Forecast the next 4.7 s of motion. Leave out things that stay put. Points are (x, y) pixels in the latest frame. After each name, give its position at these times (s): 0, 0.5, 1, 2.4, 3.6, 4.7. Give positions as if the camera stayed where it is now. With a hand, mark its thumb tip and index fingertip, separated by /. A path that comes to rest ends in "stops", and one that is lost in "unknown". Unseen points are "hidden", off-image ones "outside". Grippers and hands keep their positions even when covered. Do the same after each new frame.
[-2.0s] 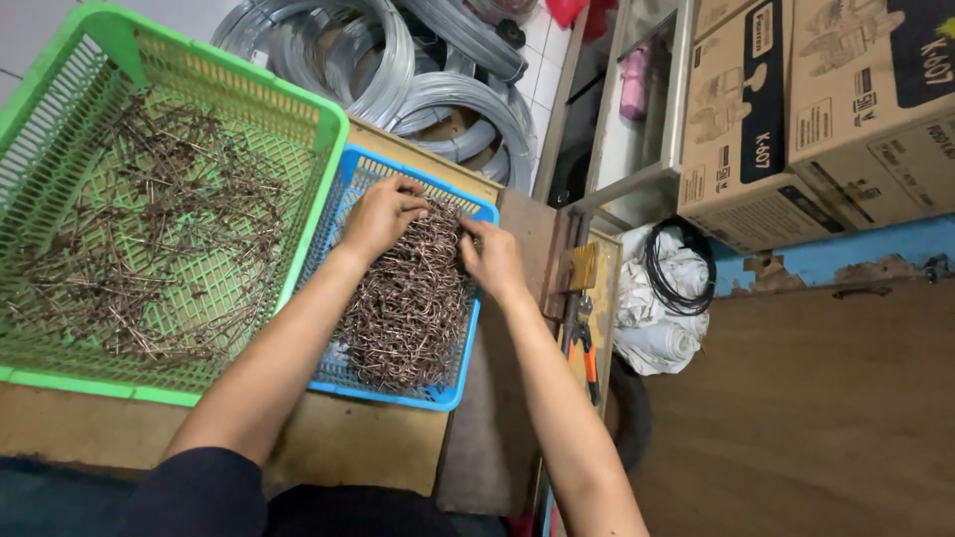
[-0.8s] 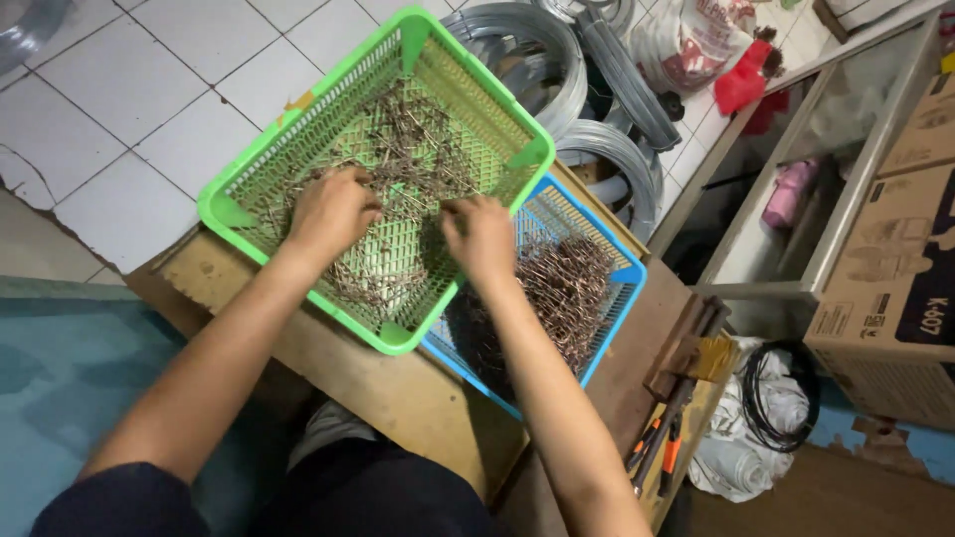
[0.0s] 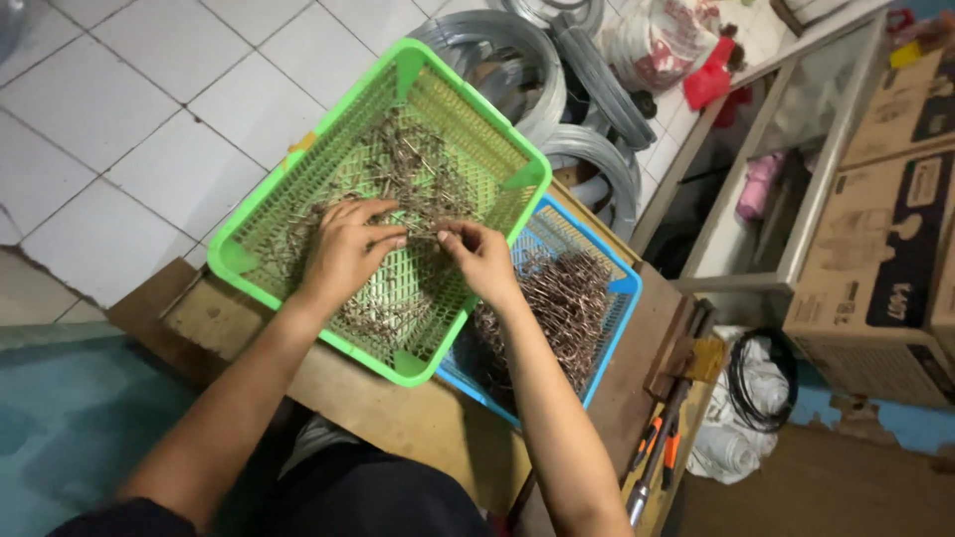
metal lever handle of bending press: (660, 439) (660, 439) hidden (720, 488) (684, 470) (673, 452)
copper wire piece: (422, 234) (500, 267) (642, 349) (657, 356) (686, 366) hidden
left hand: (399, 243)/(407, 230) (480, 275)/(489, 267) (614, 341)/(620, 337) (643, 354)/(642, 344) (682, 366)/(681, 362) (698, 369)/(695, 362)
right hand: (438, 239)/(435, 232) (515, 267)/(512, 263) (657, 351)/(659, 342) (720, 490)/(714, 499) (682, 477)/(671, 493) (678, 445)/(629, 474)

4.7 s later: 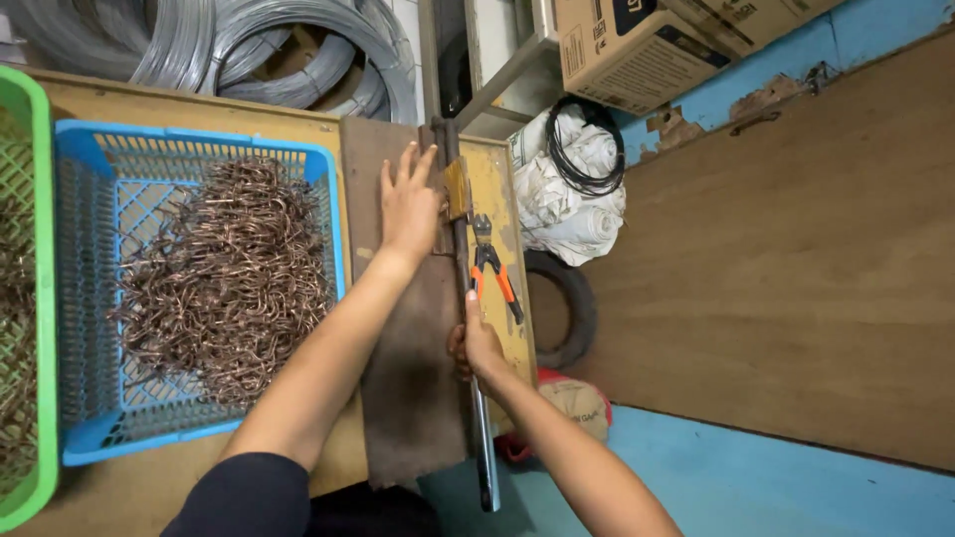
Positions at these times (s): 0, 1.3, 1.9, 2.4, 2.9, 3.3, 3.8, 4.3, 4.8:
metal lever handle of bending press: (469, 306) (469, 291) (468, 301) (483, 314) (505, 318) (465, 328) (436, 326) stops
copper wire piece: hidden hidden hidden (445, 217) (450, 270) (398, 310) (276, 390) (232, 285) (232, 288)
left hand: (447, 206)/(441, 200) (436, 199)/(444, 198) (436, 200)/(442, 207) (448, 213)/(447, 219) (445, 276)/(445, 270) (385, 319)/(388, 309) (246, 399)/(255, 387) (219, 286)/(210, 274) (205, 289)/(196, 272)
right hand: (470, 296)/(449, 354) (469, 291)/(444, 349) (464, 308)/(465, 334) (476, 330)/(490, 337) (496, 320)/(506, 326) (459, 342)/(471, 348) (300, 399)/(286, 363) (242, 296)/(241, 287) (252, 293)/(272, 274)

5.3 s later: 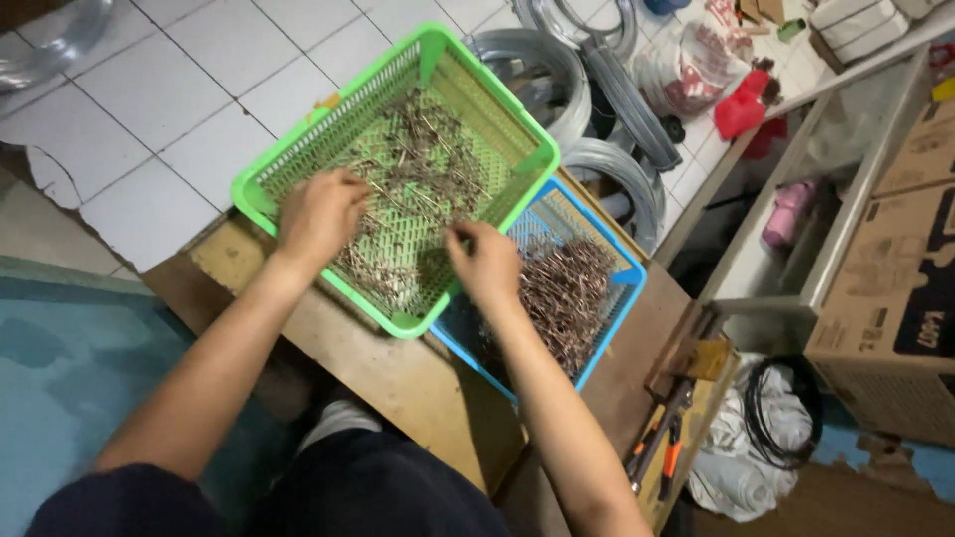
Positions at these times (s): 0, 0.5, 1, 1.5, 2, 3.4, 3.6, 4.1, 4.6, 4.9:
metal lever handle of bending press: (657, 436) (657, 436) (657, 436) (657, 436) (657, 436) (715, 477) (712, 474) (678, 457) stops
copper wire piece: hidden hidden hidden (462, 207) (586, 286) (672, 355) (682, 363) (680, 365) hidden hidden
left hand: (366, 207)/(368, 196) (319, 194)/(330, 187) (339, 177)/(348, 167) (440, 209)/(449, 192) (575, 287)/(579, 284) (668, 350)/(675, 318) (677, 351)/(685, 325) (678, 361)/(677, 357) (689, 360)/(686, 362) (685, 364)/(683, 358)
right hand: (446, 237)/(452, 234) (372, 202)/(366, 182) (383, 196)/(382, 171) (485, 201)/(481, 205) (598, 291)/(591, 299) (713, 485)/(702, 491) (707, 483)/(700, 491) (668, 467)/(662, 483) (703, 443)/(637, 433) (698, 438)/(641, 466)

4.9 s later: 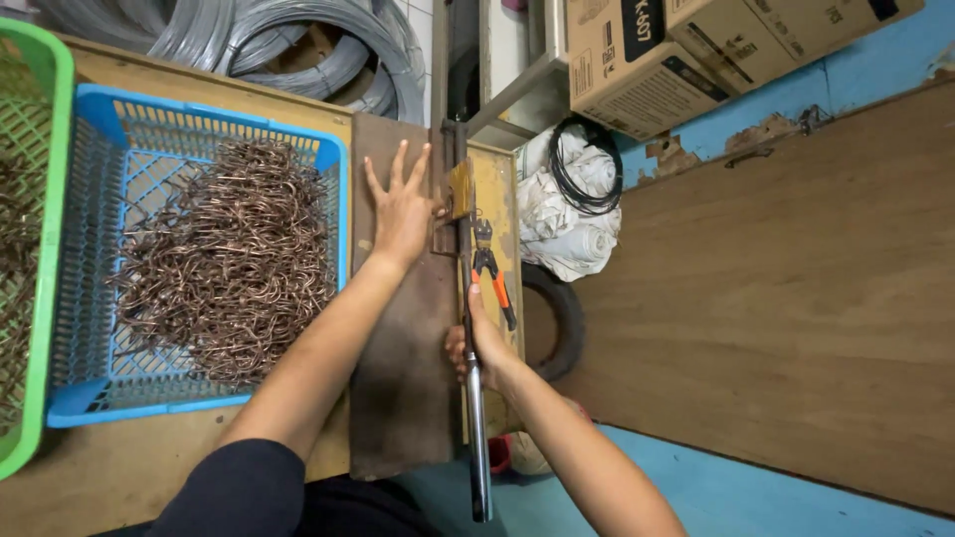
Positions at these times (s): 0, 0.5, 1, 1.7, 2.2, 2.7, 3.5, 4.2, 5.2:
metal lever handle of bending press: (469, 316) (462, 308) (464, 299) (465, 306) (470, 318) (507, 317) (456, 323) stops
copper wire piece: hidden hidden hidden hidden (447, 213) (446, 242) (353, 277) (230, 324) hidden
left hand: (442, 214)/(438, 209) (441, 203)/(442, 201) (440, 207)/(441, 203) (445, 213)/(439, 202) (442, 210)/(442, 206) (444, 243)/(441, 237) (364, 348)/(369, 342) (213, 322)/(198, 313) outside
right hand: (482, 285)/(451, 348) (469, 282)/(448, 341) (460, 288)/(437, 336) (453, 290)/(441, 334) (459, 336)/(478, 347) (498, 319)/(510, 331) (439, 348)/(458, 330) (250, 340)/(251, 321) (43, 287)/(41, 277)

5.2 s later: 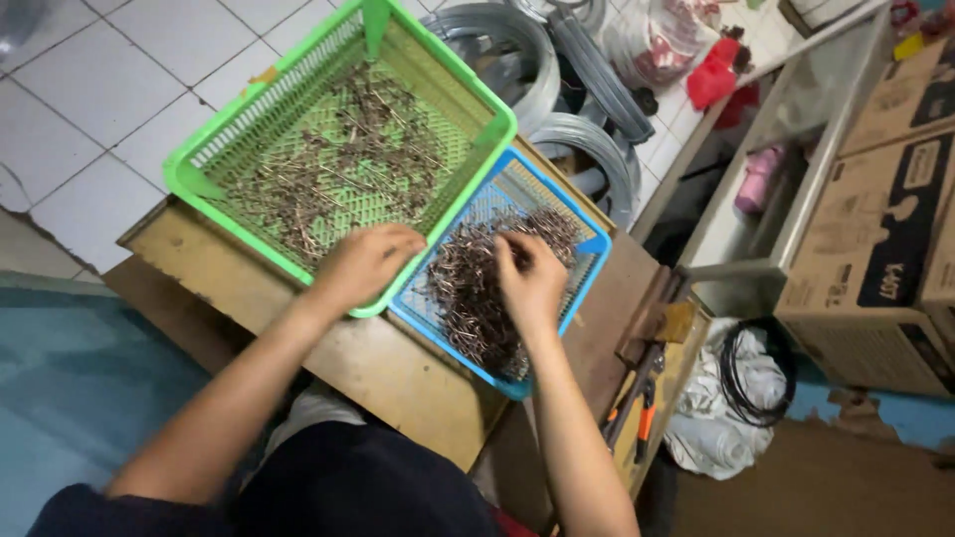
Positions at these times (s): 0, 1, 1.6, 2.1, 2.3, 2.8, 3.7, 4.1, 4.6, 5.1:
metal lever handle of bending press: (622, 410) (622, 410) (622, 410) (622, 410) (622, 410) (622, 410) (622, 410) (616, 423) (662, 431) (661, 431)
copper wire piece: hidden hidden (402, 172) (422, 185) (430, 192) (481, 216) (631, 298) (654, 326) (644, 324) (657, 330)
left hand: (415, 245)/(423, 248) (283, 166)/(293, 179) (379, 175)/(392, 163) (396, 183)/(409, 178) (411, 191)/(423, 185) (459, 216)/(466, 209) (610, 286)/(609, 282) (639, 317)/(640, 312) (635, 319)/(634, 314) (651, 332)/(650, 328)
right hand: (500, 242)/(500, 236) (349, 174)/(351, 159) (416, 173)/(423, 174) (430, 194)/(436, 176) (437, 204)/(441, 189) (495, 226)/(499, 215) (660, 387)/(667, 388) (624, 438)/(609, 446) (662, 437)/(654, 455) (658, 438)/(653, 456)

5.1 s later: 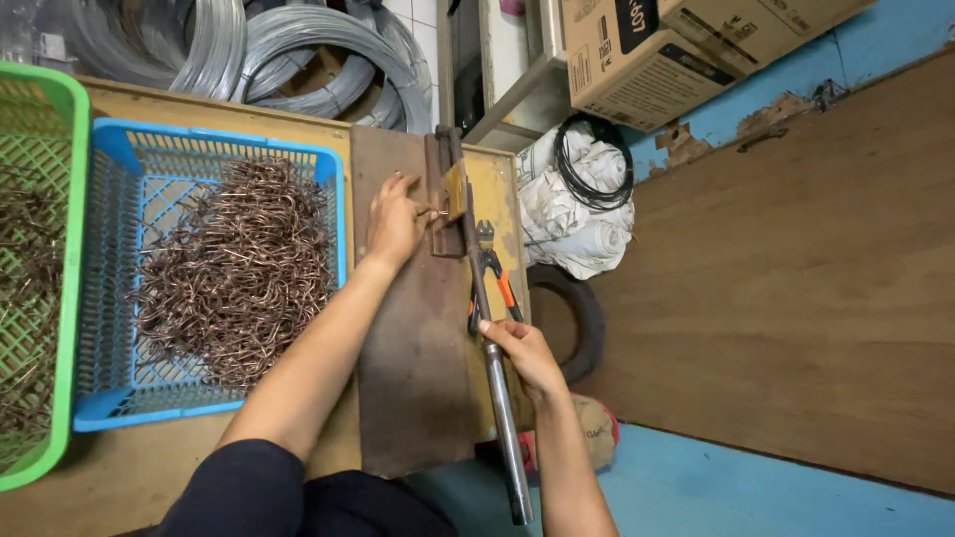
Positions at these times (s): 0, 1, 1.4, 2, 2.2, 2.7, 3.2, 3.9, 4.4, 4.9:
metal lever handle of bending press: (485, 313) (470, 319) (468, 311) (463, 295) (463, 293) (462, 295) (463, 297) (480, 315) (504, 300) (463, 311)
copper wire piece: (440, 212) (444, 214) hidden hidden hidden hidden hidden (442, 215) (444, 237) (442, 322)
left hand: (436, 218)/(433, 213) (439, 203)/(438, 211) (434, 203)/(435, 207) (445, 210)/(440, 200) (440, 208)/(439, 206) (440, 206)/(435, 197) (439, 206)/(435, 198) (442, 219)/(442, 212) (431, 245)/(429, 239) (422, 324)/(426, 319)
right hand: (480, 325)/(490, 341) (483, 287)/(436, 335) (474, 283)/(456, 340) (465, 289)/(445, 344) (464, 284)/(447, 339) (463, 285)/(445, 343) (464, 287)/(444, 341) (489, 299)/(479, 316) (522, 271)/(507, 296) (469, 320)/(472, 331)

